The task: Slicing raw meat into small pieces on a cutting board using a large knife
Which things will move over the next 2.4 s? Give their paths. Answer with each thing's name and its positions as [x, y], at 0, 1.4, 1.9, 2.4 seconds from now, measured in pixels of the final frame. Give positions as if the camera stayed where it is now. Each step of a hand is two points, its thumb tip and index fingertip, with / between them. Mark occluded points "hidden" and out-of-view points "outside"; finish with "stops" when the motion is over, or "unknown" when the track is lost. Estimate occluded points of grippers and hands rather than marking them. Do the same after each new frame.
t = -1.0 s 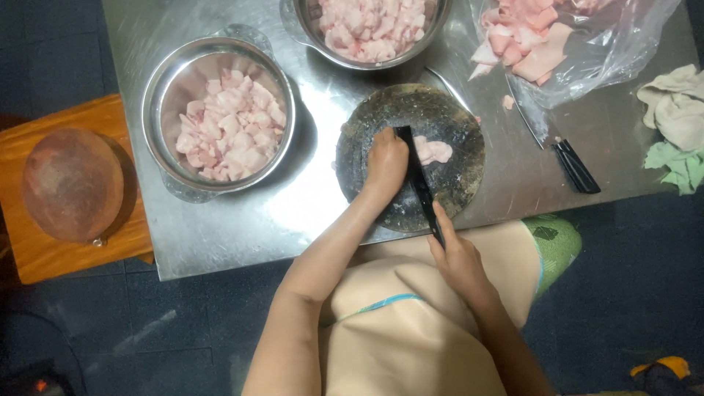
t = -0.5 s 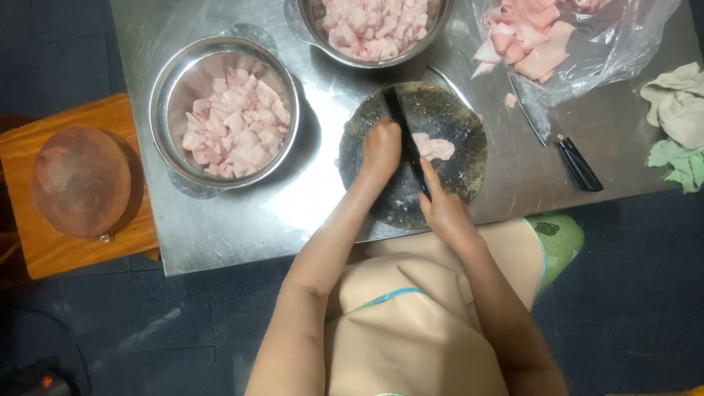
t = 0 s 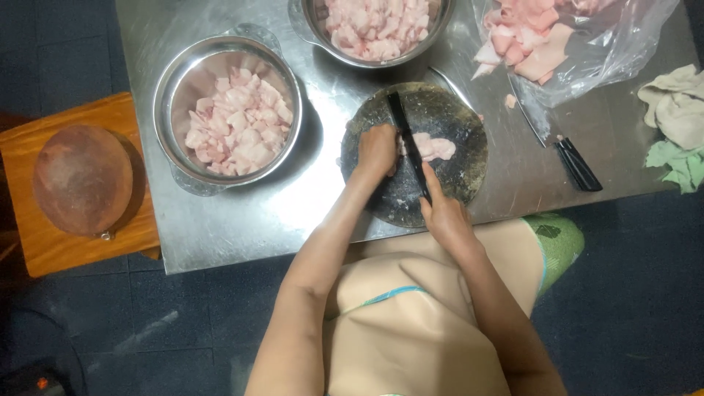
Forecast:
large black cleaver: [409, 143] [409, 166] [400, 150] [408, 158]
strip of raw pink meat: [418, 146] [410, 140] [396, 160] [401, 173]
left hand: [397, 147]/[395, 141] [394, 158]/[393, 153] [386, 156]/[387, 143] [400, 173]/[396, 180]
right hand: [425, 202]/[426, 164] [424, 224]/[425, 186] [419, 208]/[418, 173] [420, 218]/[425, 179]

